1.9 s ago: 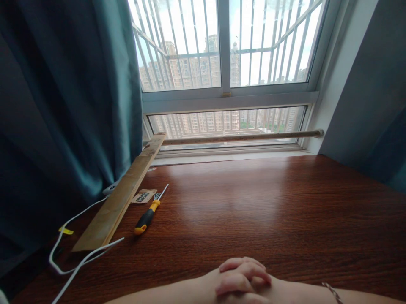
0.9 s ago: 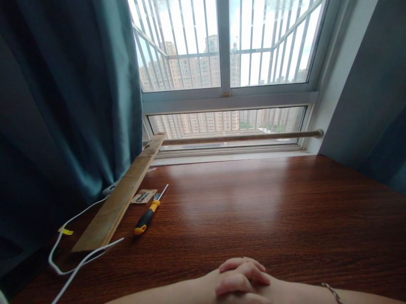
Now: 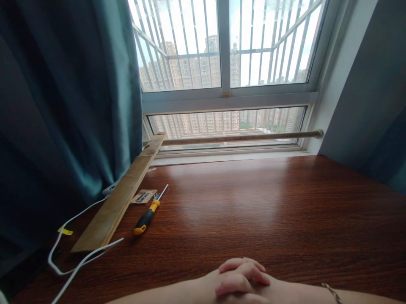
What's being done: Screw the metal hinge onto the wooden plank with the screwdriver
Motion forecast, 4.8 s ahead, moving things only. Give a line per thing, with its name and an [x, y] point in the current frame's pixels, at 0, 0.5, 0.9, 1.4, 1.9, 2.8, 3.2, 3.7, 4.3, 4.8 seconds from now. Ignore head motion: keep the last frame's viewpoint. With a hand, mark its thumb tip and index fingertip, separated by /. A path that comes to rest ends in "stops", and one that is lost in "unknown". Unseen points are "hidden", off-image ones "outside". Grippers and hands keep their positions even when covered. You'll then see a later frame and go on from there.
left hand: [237, 266]/[226, 251] [240, 262]/[234, 252] [238, 266]/[229, 251] [238, 259]/[232, 252] [236, 269]/[225, 252] stops
right hand: [243, 296]/outside [241, 287]/[220, 278] [244, 288]/outside [243, 279]/outside [245, 292]/outside [244, 291]/outside [248, 292]/outside [244, 290]/outside [242, 284]/[225, 287] [243, 284]/[255, 300]

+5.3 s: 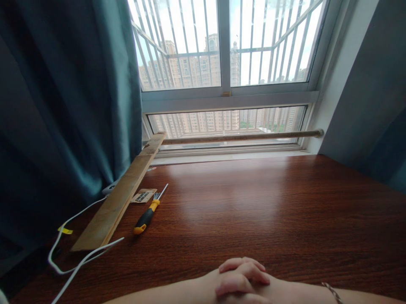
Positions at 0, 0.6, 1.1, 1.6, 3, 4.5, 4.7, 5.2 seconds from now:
left hand: [237, 265]/[230, 252] [236, 267]/[225, 251] [239, 263]/[228, 251] [239, 262]/[229, 252] [238, 264]/[231, 251] [242, 254]/[233, 251] [238, 261]/[232, 253] [241, 254]/[233, 253]
right hand: [246, 287]/outside [246, 281]/[252, 290] [245, 296]/outside [247, 292]/outside outside [250, 288]/outside [241, 282]/outside [243, 287]/[229, 283]

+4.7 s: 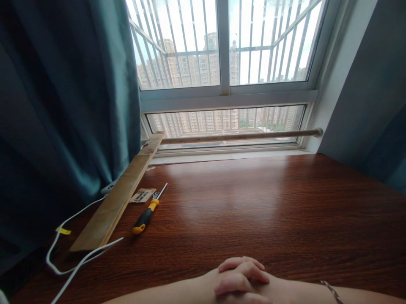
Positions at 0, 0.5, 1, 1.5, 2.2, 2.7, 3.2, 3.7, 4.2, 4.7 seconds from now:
left hand: [238, 260]/[231, 252] [241, 253]/[232, 252] [242, 252]/[235, 252] [242, 253]/[235, 252] [241, 253]/[232, 251] [242, 253]/[234, 251] [241, 254]/[233, 251] [243, 254]/[232, 250] [241, 257]/[233, 251] [237, 265]/[226, 250]
right hand: [241, 281]/outside [242, 286]/[228, 282] [243, 282]/[229, 283] [240, 287]/[226, 277] [240, 283]/[223, 279] [240, 279]/[222, 275] [241, 289]/[224, 292] [245, 289]/[240, 302] [246, 284]/[231, 294] [245, 279]/[257, 302]

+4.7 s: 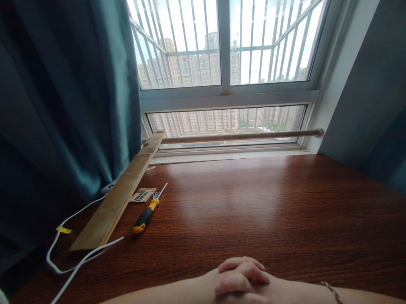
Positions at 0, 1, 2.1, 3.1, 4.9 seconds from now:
right hand: [245, 279]/[256, 303] [243, 291]/outside [242, 291]/outside [244, 278]/[261, 301] [242, 291]/outside

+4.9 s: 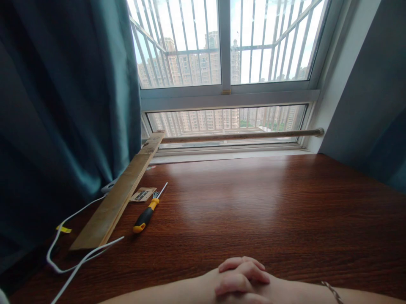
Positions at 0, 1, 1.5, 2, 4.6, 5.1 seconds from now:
right hand: [242, 291]/outside [241, 279]/[252, 285] unknown

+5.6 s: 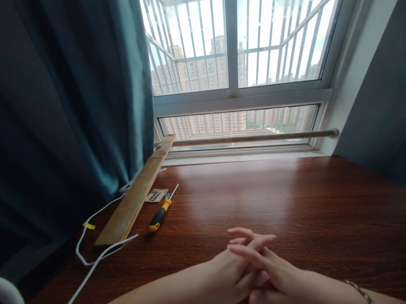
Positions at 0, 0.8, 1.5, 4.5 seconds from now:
yellow and black screwdriver: [163, 210] [166, 203] [217, 204] [342, 210]
bunch of small metal screws: [167, 196] [167, 196] [167, 196] [189, 191]
right hand: [249, 291]/[231, 249] [186, 211]/[187, 209] [213, 196]/[213, 203] [293, 201]/[289, 197]

